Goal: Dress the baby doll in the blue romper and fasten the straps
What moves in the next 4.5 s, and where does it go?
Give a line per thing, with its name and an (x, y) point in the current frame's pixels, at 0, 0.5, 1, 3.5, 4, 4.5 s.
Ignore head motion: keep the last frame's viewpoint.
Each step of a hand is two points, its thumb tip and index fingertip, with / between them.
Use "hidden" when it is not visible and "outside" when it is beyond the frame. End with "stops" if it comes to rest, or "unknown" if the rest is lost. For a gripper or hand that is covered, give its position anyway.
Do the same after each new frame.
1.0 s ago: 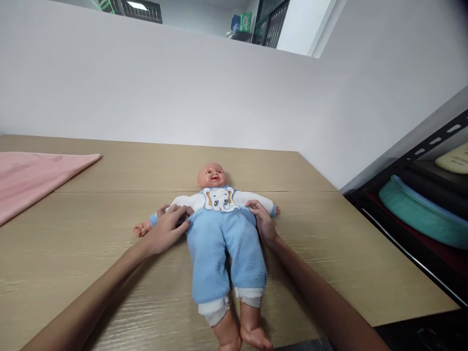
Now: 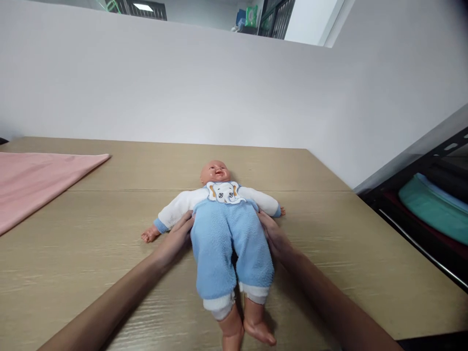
baby doll in white onesie: (227, 214) (227, 215) (238, 226) hidden (192, 199) (209, 207)
blue romper with elephant bib: (230, 238) (231, 238) (241, 251) (185, 238) (185, 242) (201, 244)
right hand: (252, 211)/(246, 208) (253, 208)/(246, 208) (263, 197)/(266, 191) (215, 199)/(216, 208) (232, 197)/(229, 202) (246, 187)/(230, 189)

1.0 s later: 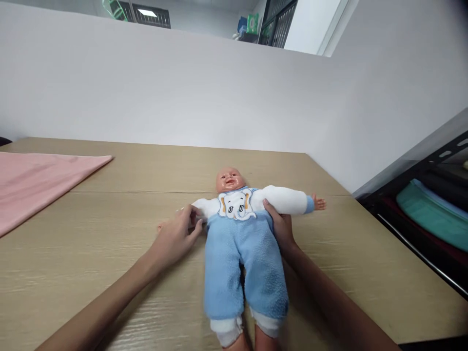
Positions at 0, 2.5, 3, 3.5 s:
baby doll in white onesie: (239, 228) hidden (193, 201) (211, 209)
blue romper with elephant bib: (242, 253) (187, 239) (186, 243) (203, 246)
right hand: (264, 200)/(266, 194) (216, 201)/(218, 210) (233, 200)/(230, 205) (247, 190)/(232, 192)

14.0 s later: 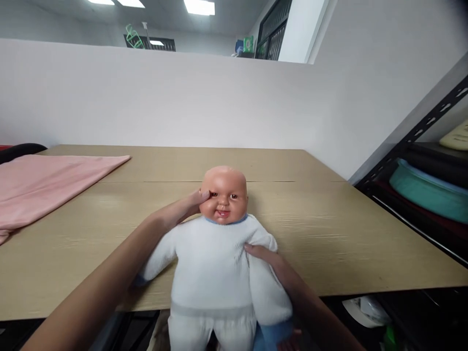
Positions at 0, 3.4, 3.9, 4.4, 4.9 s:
baby doll in white onesie: (216, 273) (214, 196) stops
blue romper with elephant bib: hidden (275, 348) outside outside outside
left hand: (208, 191)/(223, 198) outside outside outside/(224, 325) outside

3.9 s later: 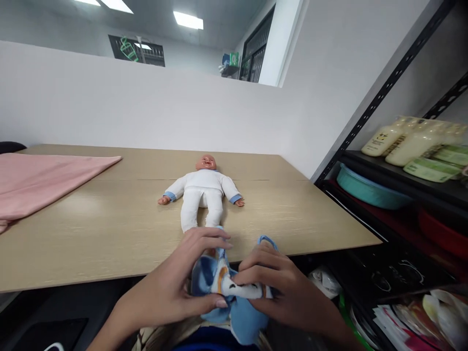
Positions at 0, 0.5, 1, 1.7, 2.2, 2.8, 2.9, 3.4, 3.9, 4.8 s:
blue romper with elephant bib: (235, 292) (218, 285) (218, 288) (198, 288) (196, 283) (202, 258) (203, 256) (204, 252) (202, 243) (200, 230)
left hand: (222, 303)/(226, 261) (207, 280)/(211, 248) (200, 305)/(212, 273) (160, 303)/(200, 275) (171, 278)/(192, 267) (184, 243)/(185, 240) (183, 245)/(186, 243) (184, 234)/(187, 223) (180, 227)/(186, 219) (173, 224)/(179, 219)
right hand: (249, 285)/(236, 287) (244, 261)/(243, 251) (219, 276)/(210, 262) (207, 266)/(190, 255) (206, 255)/(194, 243) (198, 234)/(197, 228) (199, 237)/(197, 230) (202, 237)/(196, 225) (197, 235)/(192, 228) (207, 222)/(207, 216)

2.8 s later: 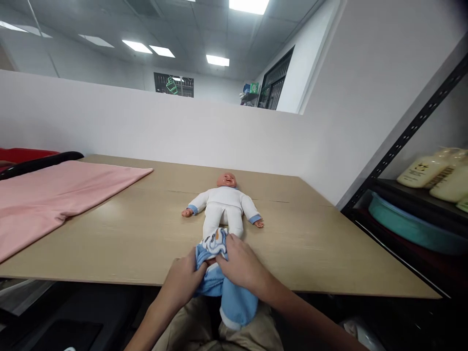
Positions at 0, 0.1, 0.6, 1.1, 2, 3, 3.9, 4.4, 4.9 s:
blue romper with elephant bib: (222, 278) (222, 276) (224, 271) (222, 262) (222, 247) (236, 249) (239, 242) (248, 250) (246, 256)
left hand: (205, 258)/(205, 256) (204, 261)/(205, 260) (206, 249)/(208, 238) (203, 241)/(208, 234) (198, 238)/(201, 233) (231, 235)/(233, 235) (233, 234)/(239, 237) (247, 243)/(248, 241) (242, 244)/(244, 235)
right hand: (220, 252)/(218, 245) (220, 254)/(218, 247) (223, 255)/(217, 241) (217, 252)/(213, 244) (230, 240)/(228, 234) unknown

